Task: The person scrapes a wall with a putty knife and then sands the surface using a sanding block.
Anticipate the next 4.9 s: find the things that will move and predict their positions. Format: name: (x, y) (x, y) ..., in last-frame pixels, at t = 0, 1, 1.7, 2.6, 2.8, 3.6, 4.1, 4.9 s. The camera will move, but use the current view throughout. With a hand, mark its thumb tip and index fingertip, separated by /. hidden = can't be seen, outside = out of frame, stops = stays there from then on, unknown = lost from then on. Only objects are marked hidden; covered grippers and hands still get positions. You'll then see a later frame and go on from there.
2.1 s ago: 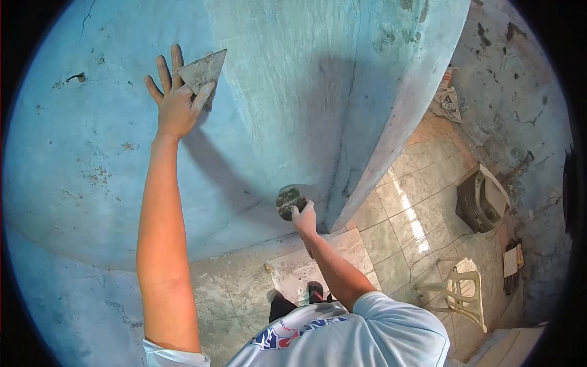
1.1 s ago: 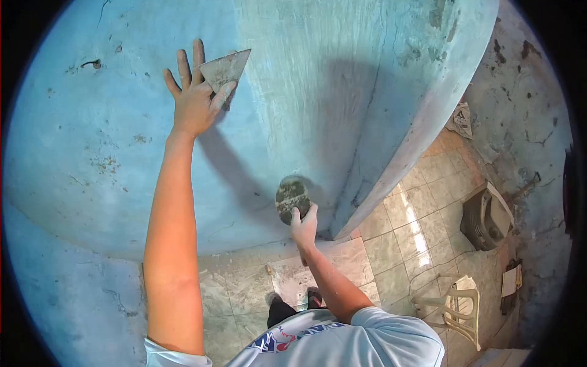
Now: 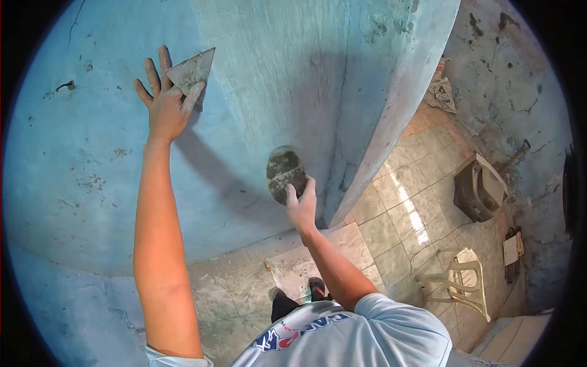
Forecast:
dark oval-bladed trowel with wooden handle: (286, 175) (290, 182) (289, 190) (280, 170) (282, 180) (275, 171) (282, 182) (284, 169)
right hand: (289, 185)/(301, 178) (292, 183)/(304, 178) (291, 194)/(302, 190) (284, 180)/(296, 174) (284, 183)/(296, 176) (279, 182)/(292, 172) (286, 186)/(298, 177) (288, 172)/(301, 165)

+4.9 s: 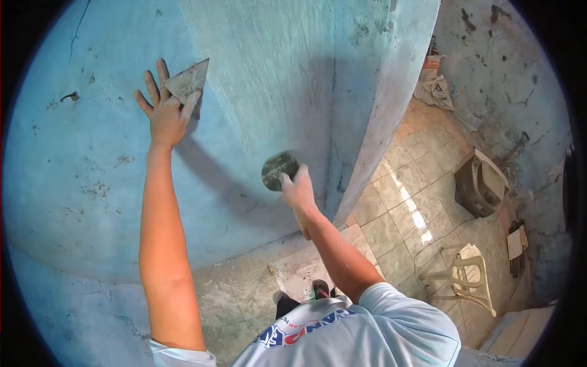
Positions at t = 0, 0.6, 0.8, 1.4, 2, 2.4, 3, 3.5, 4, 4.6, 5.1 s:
dark oval-bladed trowel with wooden handle: (280, 172) (292, 184) (293, 191) (289, 199) (284, 187) (289, 190) (282, 188) (285, 202) (272, 192) (278, 204) (270, 192)
right hand: (284, 175)/(297, 167) (296, 190)/(307, 182) (295, 195)/(305, 190) (292, 201)/(303, 195) (289, 194)/(299, 187) (292, 196)/(303, 190) (285, 196)/(295, 189) (286, 202)/(296, 199) (274, 196)/(284, 191) (280, 207)/(289, 203) (272, 196)/(281, 190)

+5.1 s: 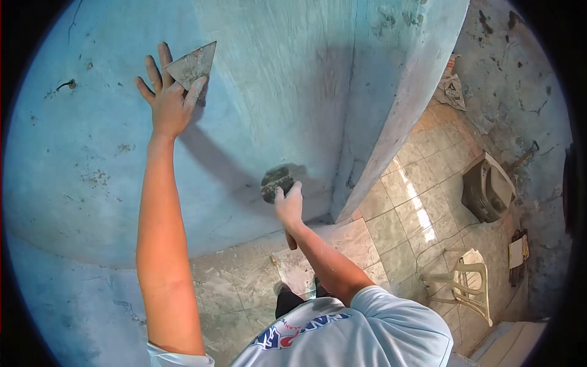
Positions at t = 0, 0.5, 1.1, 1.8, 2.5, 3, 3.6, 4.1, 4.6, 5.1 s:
triangular metal putty knife: (194, 66) (193, 66) (193, 66) (194, 66) (194, 67) (196, 74) (137, 49) (140, 53) (141, 64) (144, 68)
dark oval-bladed trowel with wooden handle: (277, 184) (285, 188) (299, 180) (303, 177) (320, 195) (313, 227) (236, 115) (206, 65) hidden (222, 89)
left hand: (204, 81)/(192, 61) (203, 80)/(192, 60) (203, 78)/(192, 61) (203, 78)/(192, 61) (203, 79)/(193, 61) (197, 83)/(196, 67) (133, 61)/(141, 42) (137, 63)/(143, 47) (135, 74)/(144, 61) (138, 77)/(147, 68)
right hand: (279, 189)/(289, 183) (284, 197)/(294, 192) (301, 182)/(312, 177) (306, 178)/(317, 174) (317, 205)/(334, 192) (310, 250)/(333, 215) (228, 153)/(289, 96) (194, 103)/(254, 43) unknown

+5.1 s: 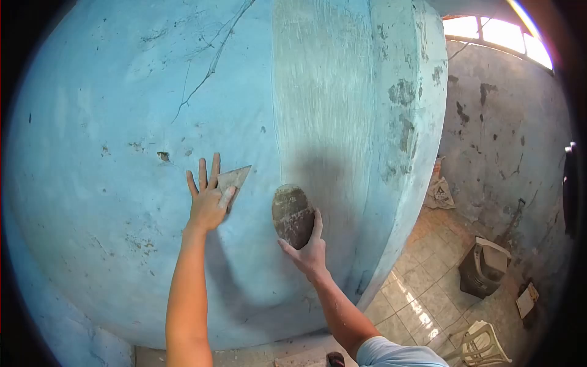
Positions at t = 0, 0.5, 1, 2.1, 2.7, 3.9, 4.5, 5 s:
dark oval-bladed trowel with wooden handle: (293, 216) (281, 104) outside (290, 163) (280, 18) (285, 146) outside (290, 223)
right hand: (282, 237)/(321, 206) (266, 128)/(312, 100) (250, 7)/outside (277, 187)/(319, 158) (262, 37)/(310, 19) (270, 170)/(316, 141) (255, 13)/outside (279, 246)/(315, 219)

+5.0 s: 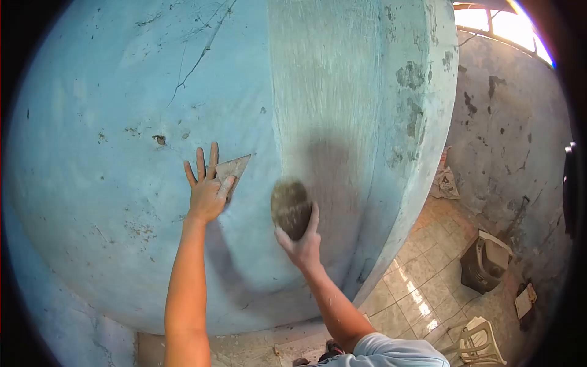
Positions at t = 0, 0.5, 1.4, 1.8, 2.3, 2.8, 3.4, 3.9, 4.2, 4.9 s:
dark oval-bladed trowel with wooden handle: (291, 208) (286, 188) outside (288, 202) (283, 205) (271, 62) (271, 41) (295, 242) (282, 186) outside
right hand: (279, 232)/(318, 204) (273, 214)/(314, 184) (246, 8)/outside (277, 225)/(316, 194) (271, 229)/(310, 199) (252, 85)/(304, 58) (254, 59)/(294, 32) (284, 261)/(318, 238) (268, 212)/(311, 182) (250, 6)/outside

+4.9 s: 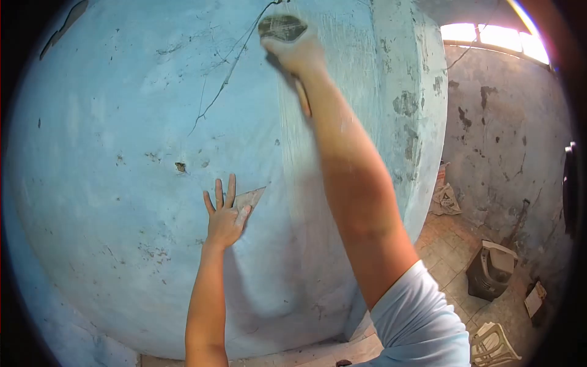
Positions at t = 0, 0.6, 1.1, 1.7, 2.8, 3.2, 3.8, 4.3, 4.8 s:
dark oval-bladed trowel with wooden handle: (283, 28) (305, 231) (301, 235) (290, 68) (305, 253) (298, 198) (298, 95) (310, 268) (300, 173)
right hand: (266, 46)/(304, 26) (296, 253)/(330, 227) (292, 257)/(325, 232) (275, 86)/(309, 65) (295, 274)/(327, 250) (289, 223)/(324, 194) (288, 114)/(314, 91) (301, 285)/(330, 264) (290, 197)/(329, 167)

